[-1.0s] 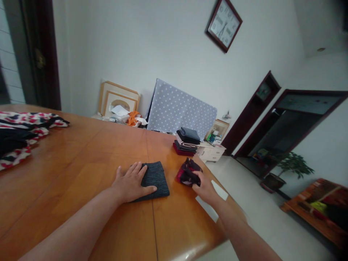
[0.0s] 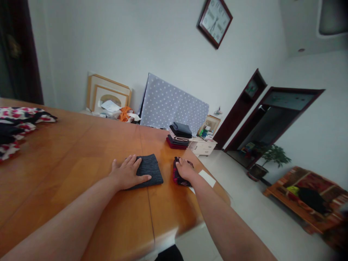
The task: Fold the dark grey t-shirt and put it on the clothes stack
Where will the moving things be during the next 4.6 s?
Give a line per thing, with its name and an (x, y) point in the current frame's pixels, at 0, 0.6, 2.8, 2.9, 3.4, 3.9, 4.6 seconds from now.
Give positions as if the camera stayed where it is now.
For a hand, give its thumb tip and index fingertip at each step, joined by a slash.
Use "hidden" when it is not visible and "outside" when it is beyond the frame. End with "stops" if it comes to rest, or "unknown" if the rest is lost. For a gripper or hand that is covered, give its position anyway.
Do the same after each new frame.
folded dark garment with red emblem: (182, 173) (183, 173) (191, 171) (192, 171) stops
left hand: (150, 175)/(142, 160) (149, 175)/(142, 159) (169, 172)/(167, 165) (173, 174)/(172, 166) (192, 169)/(186, 170) (194, 171)/(187, 171) (189, 175)/(187, 172)
right hand: (177, 162)/(177, 162) (177, 163)/(179, 159) (203, 182)/(205, 175) (204, 183)/(205, 175) (203, 185)/(205, 175) (205, 183)/(204, 175) (211, 182)/(202, 182)

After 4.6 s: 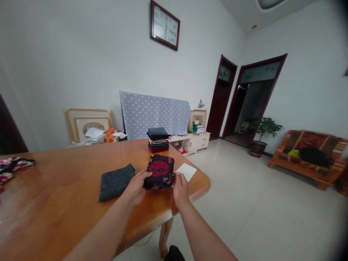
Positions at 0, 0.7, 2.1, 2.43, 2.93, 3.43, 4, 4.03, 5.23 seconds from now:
folded dark garment with red emblem: (160, 171) (144, 180) (142, 200) (152, 200) (139, 209) (126, 219) outside outside outside
left hand: (153, 174)/(153, 171) (136, 186)/(138, 180) (136, 219)/(129, 197) (146, 226)/(138, 201) (120, 205)/(145, 196) (105, 207)/(130, 203) (103, 231)/(113, 213) (105, 236)/(114, 217) outside/(155, 249)
right hand: (179, 174)/(173, 176) (154, 201)/(156, 182) (169, 211)/(155, 203) (161, 216)/(161, 201) (139, 251)/(154, 217) outside/(149, 220) outside/(153, 229) outside/(158, 226) (166, 252)/(166, 233)

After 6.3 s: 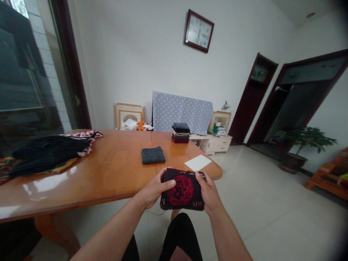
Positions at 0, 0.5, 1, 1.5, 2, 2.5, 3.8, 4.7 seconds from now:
folded dark garment with red emblem: (183, 189) (178, 189) (175, 186) (179, 182) (183, 181) (182, 180) (171, 177) (158, 140)
left hand: (174, 182)/(176, 171) (171, 176)/(172, 171) (169, 172)/(169, 170) (160, 165)/(172, 170) (170, 184)/(168, 174) (175, 179)/(172, 175) (166, 166)/(166, 165) (154, 135)/(154, 136)
right hand: (198, 174)/(195, 172) (196, 173)/(189, 172) (190, 175)/(188, 172) (194, 174)/(190, 172) (197, 175)/(191, 172) (195, 175)/(191, 173) (186, 168)/(181, 167) (179, 154)/(177, 157)

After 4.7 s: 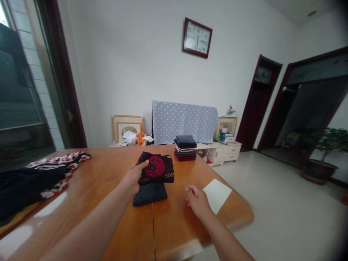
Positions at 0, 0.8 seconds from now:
folded dark garment with red emblem: (157, 167) (150, 161)
left hand: (150, 162)/(150, 161) (143, 157)/(143, 158)
right hand: (187, 188)/(185, 191) (176, 179)/(179, 182)

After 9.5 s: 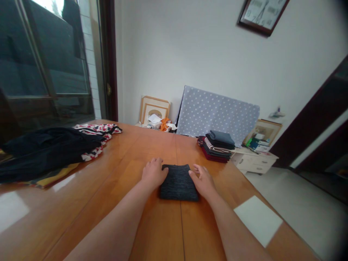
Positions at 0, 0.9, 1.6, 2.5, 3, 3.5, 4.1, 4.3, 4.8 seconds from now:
folded dark grey t-shirt: (178, 183) (178, 183) (178, 183) (181, 185) (183, 188) (182, 186) (179, 179) (178, 174) (171, 162)
left hand: (166, 168)/(163, 162) (182, 184)/(182, 174) (156, 163)/(158, 163) (167, 167)/(165, 166) (170, 168)/(169, 169) unknown
right hand: (192, 172)/(193, 166) (191, 174)/(192, 168) (187, 170)/(190, 167) (182, 177)/(186, 177) (187, 176)/(189, 177) (192, 177)/(186, 170) (183, 166)/(182, 162) (192, 152)/(193, 152) (184, 169)/(173, 172)

